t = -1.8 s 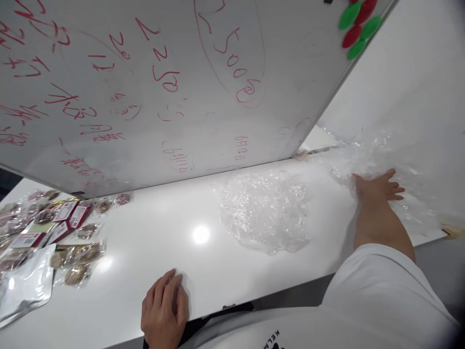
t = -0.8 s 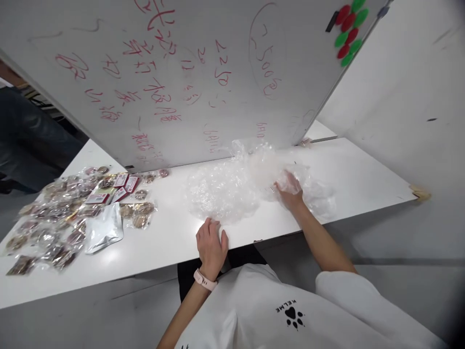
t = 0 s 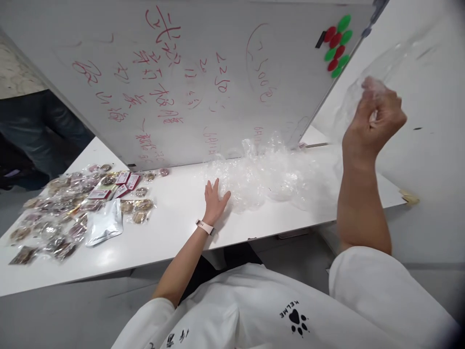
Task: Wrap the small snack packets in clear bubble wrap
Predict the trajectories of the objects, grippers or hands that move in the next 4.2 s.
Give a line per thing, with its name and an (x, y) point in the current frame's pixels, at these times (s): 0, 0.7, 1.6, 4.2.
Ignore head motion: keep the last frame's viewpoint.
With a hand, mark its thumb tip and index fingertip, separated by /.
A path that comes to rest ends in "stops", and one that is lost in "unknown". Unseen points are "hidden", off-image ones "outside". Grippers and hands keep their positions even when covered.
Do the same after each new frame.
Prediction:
clear plastic wrap sheet: (367, 87) (219, 238) (218, 228) (214, 220)
left hand: (231, 191)/(220, 179) (143, 230)/(157, 218) (200, 234)/(192, 218) unknown
right hand: (367, 96)/(351, 88) (196, 285)/(183, 258) (207, 248)/(196, 236) (213, 207)/(209, 199)

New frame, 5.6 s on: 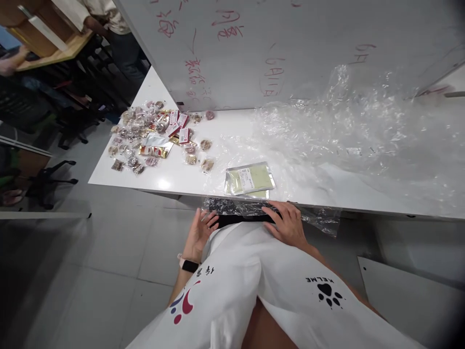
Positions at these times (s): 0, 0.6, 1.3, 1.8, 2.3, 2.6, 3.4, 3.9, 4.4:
green and silver foil pouches: (250, 180) (250, 180) (250, 178) (251, 184) (255, 183) (255, 183) (251, 176) (258, 183) (259, 185)
clear plastic wrap sheet: (265, 189) (267, 177) (265, 174) (263, 177) (266, 177) (268, 178) (262, 178) (277, 180) (283, 179)
left hand: (204, 207)/(206, 211) (206, 186)/(207, 196) (244, 200)/(246, 183) (244, 198)/(248, 185) (243, 197)/(250, 180) (245, 201)/(248, 178) (240, 167)/(238, 157) (260, 199)/(258, 173) (258, 200)/(259, 177)
right hand: (267, 219)/(264, 209) (278, 199)/(276, 197) (273, 169)/(265, 163) (262, 183)/(255, 174) (266, 198)/(256, 185) (267, 197)/(256, 187) (263, 167)/(266, 166) (343, 175)/(334, 170) (346, 126)/(344, 130)

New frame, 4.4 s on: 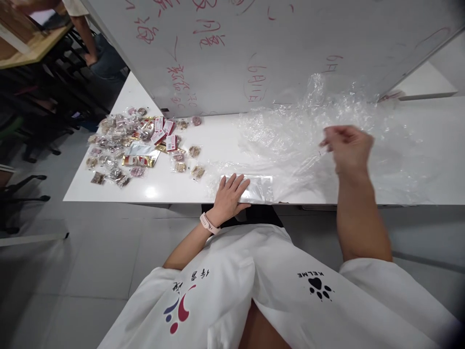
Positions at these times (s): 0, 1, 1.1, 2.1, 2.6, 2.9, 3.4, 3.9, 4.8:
green and silver foil pouches: (251, 189) (253, 189) (253, 189) (234, 186) (244, 190) (248, 193) (253, 193) (257, 195) (255, 180)
clear plastic wrap sheet: (272, 181) (261, 186) (259, 184) (237, 181) (246, 185) (248, 185) (252, 188) (259, 166) (265, 138)
left hand: (251, 204)/(250, 181) (259, 204)/(254, 179) (260, 204)/(255, 180) (217, 189)/(206, 182) (247, 199)/(243, 182) (245, 202)/(248, 188) (244, 203)/(250, 195) (246, 195)/(251, 193) (250, 173)/(243, 173)
right hand: (325, 130)/(323, 133) (278, 198)/(273, 184) (267, 197)/(263, 183) (247, 197)/(242, 189) (246, 204)/(242, 189) (264, 201)/(253, 194) (237, 172)/(241, 170) (270, 129)/(275, 133) (270, 189)/(267, 181)

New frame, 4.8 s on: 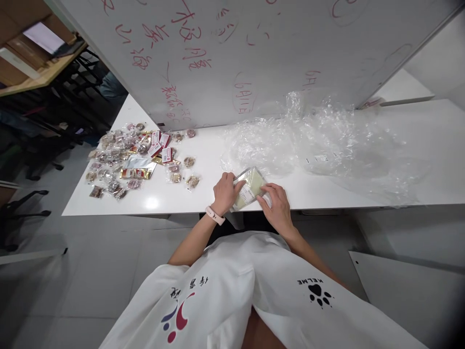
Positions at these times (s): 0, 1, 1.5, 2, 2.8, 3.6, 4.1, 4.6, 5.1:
green and silver foil pouches: (248, 188) outside (410, 78) (392, 95) stops
clear plastic wrap sheet: hidden hidden hidden hidden hidden (345, 154) (314, 161) (283, 169) (252, 176)
small heap of clear plastic wrap: (258, 145) (258, 145) (258, 145) (258, 145) (258, 145) (277, 160) (320, 137) (321, 146) hidden
left hand: (243, 181)/(236, 181) (245, 186)/(245, 180) (232, 191)/(235, 183) (234, 191)/(231, 183) (208, 193)/(199, 185) (256, 194)/(255, 179) (270, 136)/(279, 117) (282, 134)/(285, 123) (251, 186)/(241, 171)
right hand: (261, 196)/(259, 188) (407, 147)/(433, 141) (423, 77)/(433, 68) unknown

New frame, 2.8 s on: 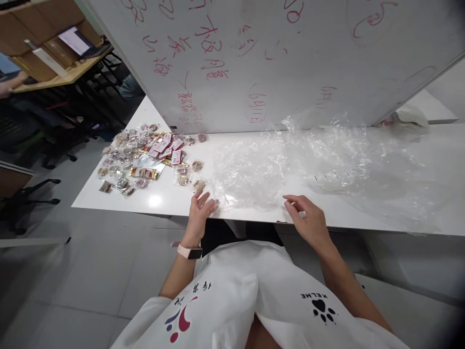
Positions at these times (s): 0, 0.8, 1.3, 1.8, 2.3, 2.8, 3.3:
clear plastic wrap sheet: hidden (360, 173) (325, 176) (293, 179) (265, 181) (248, 192) (253, 190)
small heap of clear plastic wrap: (251, 173) (287, 173) (333, 153) (335, 164) hidden hidden hidden
left hand: (214, 199)/(205, 190) (262, 205)/(262, 189) (280, 148)/(292, 130) (295, 148)/(298, 138) (259, 198)/(249, 181) (209, 173)/(206, 180) (220, 169)/(218, 168)
right hand: (287, 205)/(282, 200) (422, 139)/(413, 136) unknown

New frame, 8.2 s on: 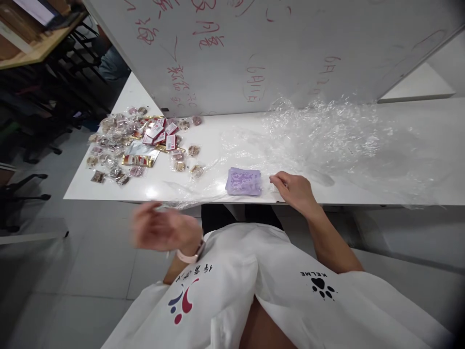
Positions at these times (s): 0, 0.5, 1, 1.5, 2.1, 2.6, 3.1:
purple snack packets: (244, 181) (245, 178) (250, 198) (241, 178) (242, 185) (240, 184) (231, 191)
clear plastic wrap sheet: (232, 179) (245, 169) (241, 179) (244, 173) (246, 178) (232, 174) (219, 178)
left hand: (177, 211)/(158, 211) (255, 199)/(251, 173) (241, 200)/(247, 193) (241, 175)/(240, 163) (247, 197)/(251, 180) (243, 197)/(248, 183) (203, 206)/(200, 207)
right hand: (273, 179)/(274, 188) (281, 163)/(278, 161) (247, 209)/(243, 191) (271, 175)/(269, 173) (314, 192)/(316, 191) (237, 193)/(236, 192) (231, 197)/(228, 194)

